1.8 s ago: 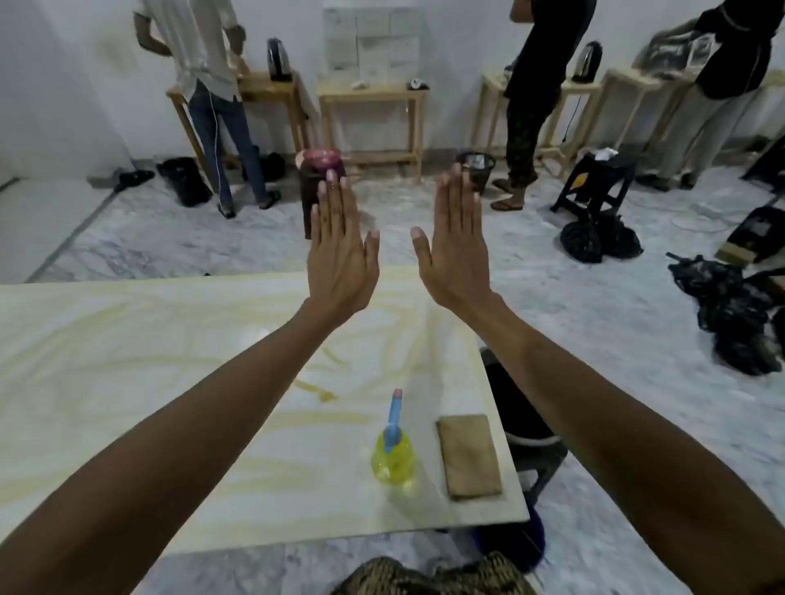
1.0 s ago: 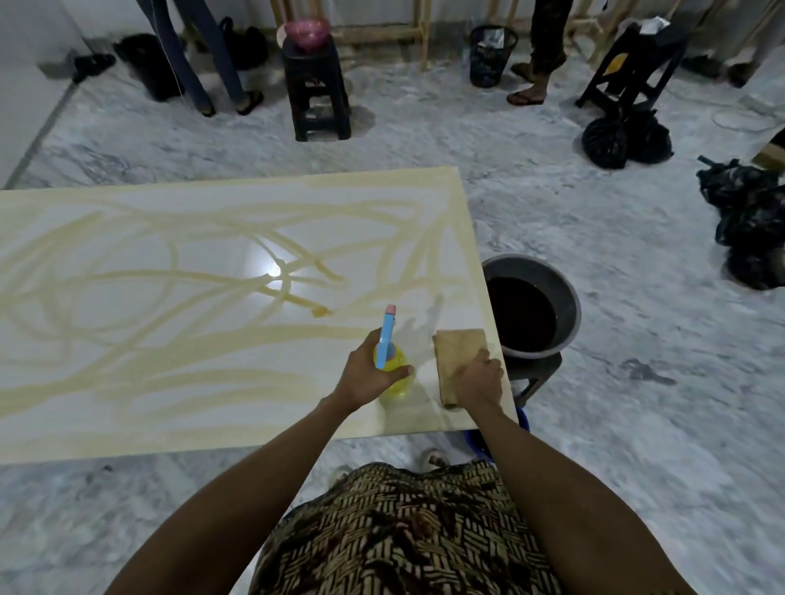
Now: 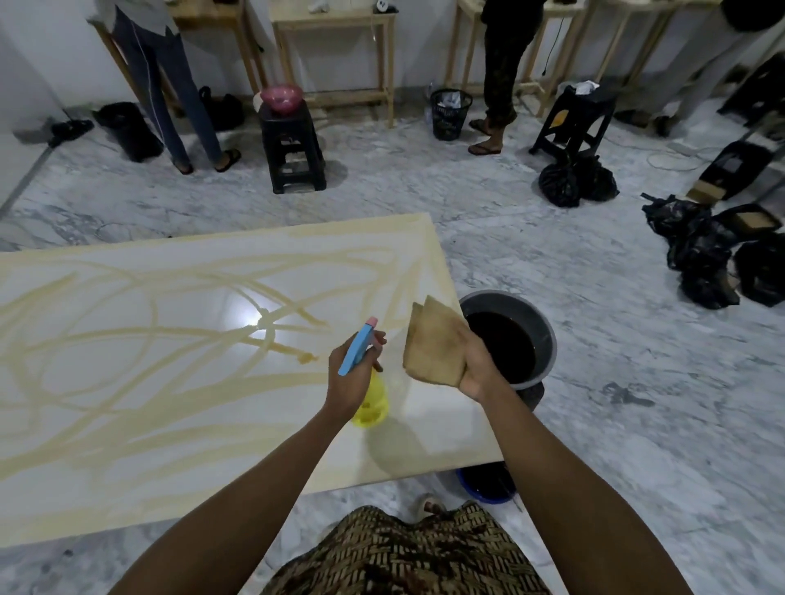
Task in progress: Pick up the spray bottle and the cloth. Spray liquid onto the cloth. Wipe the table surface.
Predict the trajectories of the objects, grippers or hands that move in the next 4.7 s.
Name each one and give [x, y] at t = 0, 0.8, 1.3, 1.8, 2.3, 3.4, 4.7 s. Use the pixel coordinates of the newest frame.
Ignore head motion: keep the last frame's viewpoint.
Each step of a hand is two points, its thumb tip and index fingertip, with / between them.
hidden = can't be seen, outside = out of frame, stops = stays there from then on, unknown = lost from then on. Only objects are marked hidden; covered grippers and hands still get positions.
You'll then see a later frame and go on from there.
yellow spray bottle with blue trigger head: [368, 390] [245, 392] [285, 341] [346, 280] [346, 245] [336, 404] [294, 387]
folded tan cloth: [434, 343] [293, 304] [338, 254] [395, 202] [391, 193] [415, 383] [373, 330]
left hand: [373, 348]/[379, 323] [318, 293]/[328, 305] [342, 268]/[345, 287] [378, 238]/[375, 267] [361, 228]/[366, 224] [377, 325]/[384, 335] [326, 330]/[332, 320]
right hand: [449, 321]/[433, 326] [372, 258]/[354, 269] [391, 246]/[373, 258] [407, 229]/[392, 246] [391, 234]/[384, 215] [431, 369]/[421, 375] [377, 363]/[370, 343]

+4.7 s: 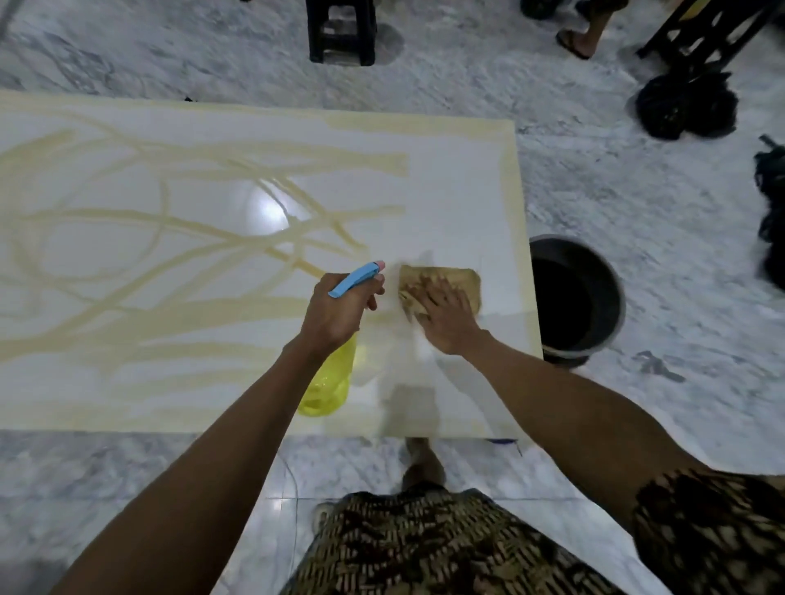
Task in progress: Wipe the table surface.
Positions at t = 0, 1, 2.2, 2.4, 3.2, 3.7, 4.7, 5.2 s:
yellow spray bottle with blue trigger head: [334, 362] [286, 253] [191, 332] [210, 272] [143, 460] [31, 552] [38, 343] [125, 238]
folded tan cloth: [440, 292] [402, 142] [353, 211] [351, 107] [306, 357] [163, 395] [182, 254] [301, 140]
left hand: [374, 276]/[384, 265] [322, 174]/[328, 165] [244, 238]/[250, 235] [250, 189]/[257, 179] [197, 353]/[206, 347] [71, 435]/[106, 424] [64, 239]/[89, 253] [157, 166]/[167, 155]
right hand: [421, 313]/[416, 286] [384, 146]/[389, 133] [341, 184]/[341, 193] [353, 120]/[354, 120] [288, 385]/[289, 352] [171, 363]/[161, 365] [171, 210]/[177, 235] [279, 152]/[289, 136]

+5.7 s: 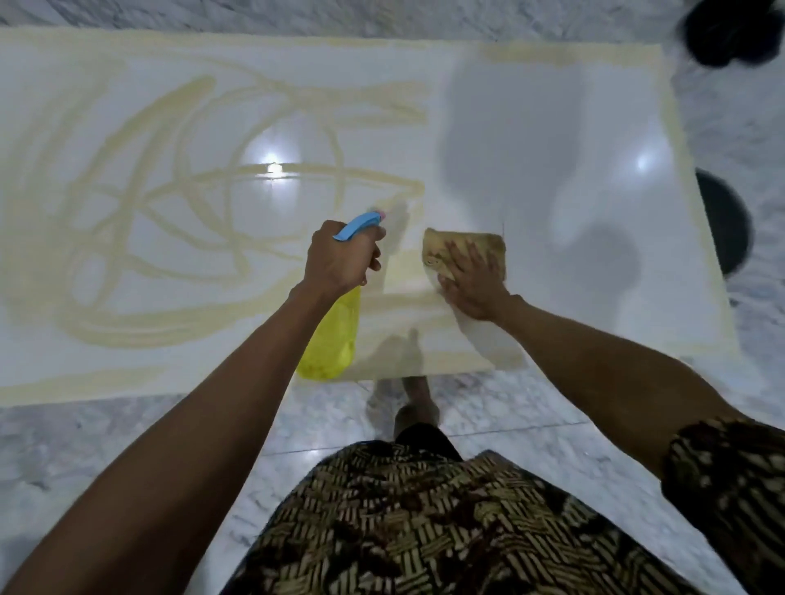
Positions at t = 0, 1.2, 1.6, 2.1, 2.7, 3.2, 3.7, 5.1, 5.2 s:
yellow spray bottle with blue trigger head: [334, 315] [315, 192] [303, 307] [261, 397] [241, 209] [233, 192] [207, 368] [25, 376] [55, 327]
folded tan cloth: [464, 258] [420, 85] [417, 246] [380, 336] [388, 100] [374, 94] [340, 318] [154, 211] [191, 207]
left hand: [376, 231]/[385, 222] [346, 111]/[354, 98] [343, 223]/[353, 217] [311, 303]/[325, 285] [275, 109]/[287, 94] [262, 116]/[270, 105] [252, 283]/[268, 281] [16, 239]/[59, 254] [65, 205]/[95, 221]
right hand: [444, 279]/[442, 256] [394, 99]/[401, 74] [397, 266]/[401, 245] [377, 312]/[372, 318] [378, 68]/[383, 74] [353, 116]/[362, 96] [314, 338]/[329, 333] [161, 161]/[142, 183] [192, 160]/[184, 183]

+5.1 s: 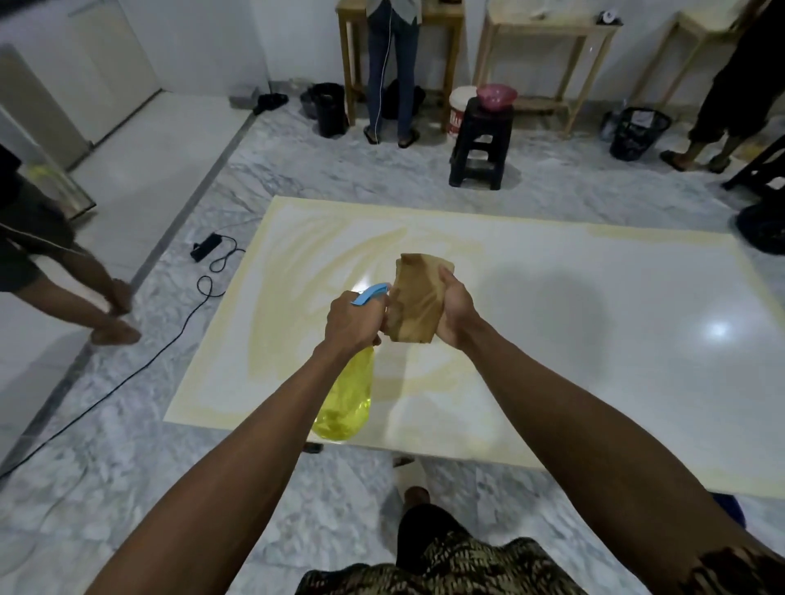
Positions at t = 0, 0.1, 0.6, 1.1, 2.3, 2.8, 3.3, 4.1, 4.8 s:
yellow spray bottle with blue trigger head: [350, 378] [360, 354] [405, 285] [393, 325] [328, 358] [362, 270] [347, 319] [326, 299] [302, 347]
folded tan cloth: [417, 297] [424, 300] [485, 208] [471, 276] [416, 300] [449, 207] [431, 301] [430, 201] [401, 314]
left hand: [384, 296]/[391, 309] [393, 285]/[400, 296] [430, 242]/[439, 236] [424, 281]/[429, 285] [375, 297]/[382, 304] [385, 230]/[393, 218] [375, 277]/[378, 286] [353, 253]/[361, 247] [335, 299]/[343, 295]
right hand: [439, 269]/[411, 281] [440, 272]/[420, 286] [478, 211]/[484, 206] [455, 291]/[458, 275] [422, 276]/[414, 287] [443, 210]/[449, 206] [417, 320]/[419, 308] [428, 203]/[427, 219] [386, 330]/[394, 317]

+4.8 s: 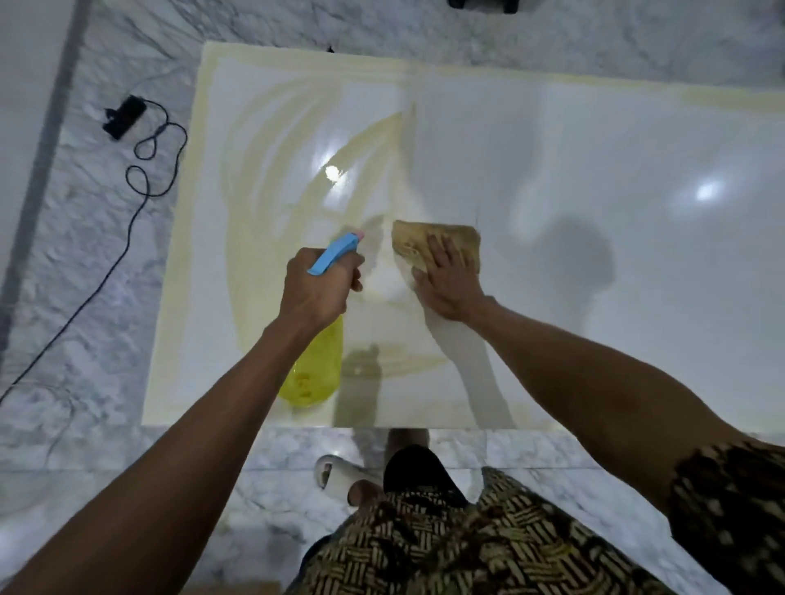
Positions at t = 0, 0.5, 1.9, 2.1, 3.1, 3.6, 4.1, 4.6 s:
yellow spray bottle with blue trigger head: [316, 341] [278, 490] [255, 290] [283, 222] [241, 400] [194, 393] [220, 208] [198, 273]
folded tan cloth: [435, 248] [391, 390] [372, 191] [425, 83] [382, 318] [325, 317] [380, 31] [354, 165]
left hand: [354, 256]/[366, 249] [335, 391]/[348, 392] [287, 186]/[304, 189] [316, 133]/[327, 124] [279, 315]/[292, 310] [234, 302]/[252, 313] [245, 116]/[260, 96] [228, 192]/[242, 187]
right hand: [417, 274]/[422, 248] [390, 383]/[383, 383] [376, 148]/[364, 174] [416, 47]/[416, 75] [356, 351]/[360, 322] [337, 282]/[332, 292] [382, 47]/[388, 53] [330, 193]/[341, 173]

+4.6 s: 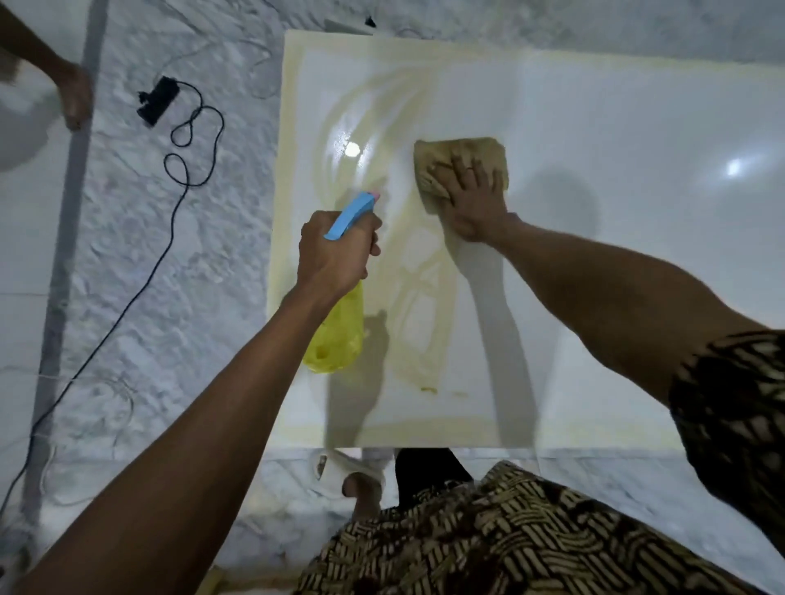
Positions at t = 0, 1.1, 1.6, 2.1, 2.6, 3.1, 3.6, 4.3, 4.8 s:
yellow spray bottle with blue trigger head: [339, 304] [259, 410] [305, 218] [276, 276] [234, 481] [212, 404] [234, 207] [229, 277] [201, 461]
folded tan cloth: [460, 171] [439, 250] [440, 8] [421, 146] [375, 398] [388, 271] [395, 11] [367, 176] [330, 398]
left hand: [370, 218]/[382, 212] [308, 308]/[328, 300] [331, 119]/[348, 93] [304, 187]/[319, 177] [276, 393]/[291, 391] [254, 313]/[272, 316] [259, 110]/[274, 91] [263, 189]/[276, 199] [238, 373]/[248, 387]
right hand: [437, 203]/[437, 177] [455, 219]/[434, 222] [442, 13]/[440, 15] [398, 171]/[402, 151] [350, 432]/[353, 393] [402, 237]/[386, 247] [400, 35]/[403, 18] [344, 209]/[348, 182] [304, 430]/[310, 392]

